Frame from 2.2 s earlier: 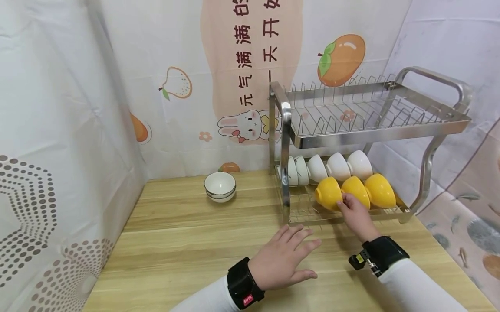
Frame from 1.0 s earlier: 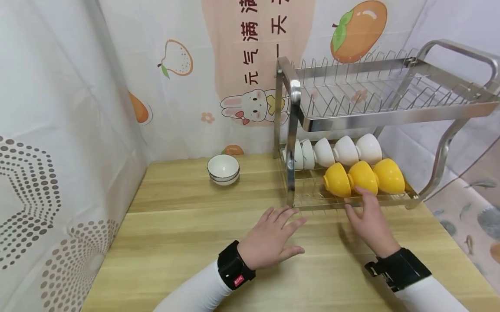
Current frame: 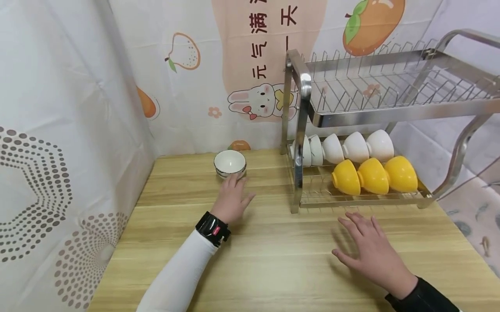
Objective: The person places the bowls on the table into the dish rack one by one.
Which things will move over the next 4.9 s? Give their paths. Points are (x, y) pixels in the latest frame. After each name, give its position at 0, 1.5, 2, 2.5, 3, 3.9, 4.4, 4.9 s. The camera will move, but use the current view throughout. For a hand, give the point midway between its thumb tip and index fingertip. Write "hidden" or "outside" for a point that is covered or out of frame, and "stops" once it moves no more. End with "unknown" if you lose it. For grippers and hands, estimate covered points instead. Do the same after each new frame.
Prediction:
white bowl with dark rim: (230, 162) (230, 162) (229, 156) (265, 199) (303, 243) (312, 244) (330, 208) (325, 186)
left hand: (254, 186) (243, 176) (242, 172) (268, 222) (299, 266) (310, 264) (315, 252) (320, 251)
right hand: (341, 238) (340, 242) (342, 242) (332, 245) (317, 271) (325, 271) (345, 221) (338, 190)

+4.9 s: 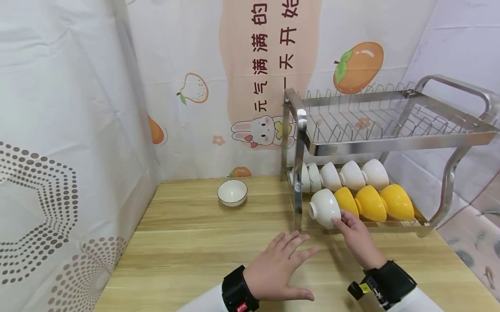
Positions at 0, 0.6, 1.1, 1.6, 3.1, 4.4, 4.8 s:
left hand: (321, 275) (322, 267) (325, 266) (325, 265) (272, 223) (243, 203) (241, 203)
right hand: (337, 214) (336, 208) (335, 209) (334, 208) (342, 235) (351, 261) (348, 263)

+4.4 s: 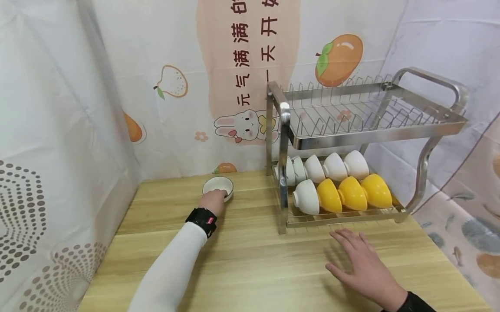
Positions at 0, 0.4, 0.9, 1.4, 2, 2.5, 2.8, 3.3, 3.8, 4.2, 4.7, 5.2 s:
white bowl with dark rim: (218, 187) (217, 189) (231, 207) (280, 246) (296, 255) (305, 246) (317, 217) (310, 189) (298, 195) stops
left hand: (229, 200) (227, 200) (237, 222) (276, 268) (290, 281) (304, 259) (305, 260) (306, 263) stops
right hand: (335, 251) (333, 254) (326, 254) (306, 272) (311, 284) (318, 266) (332, 230) (324, 194) (309, 202) (307, 203) (309, 206) (307, 212)

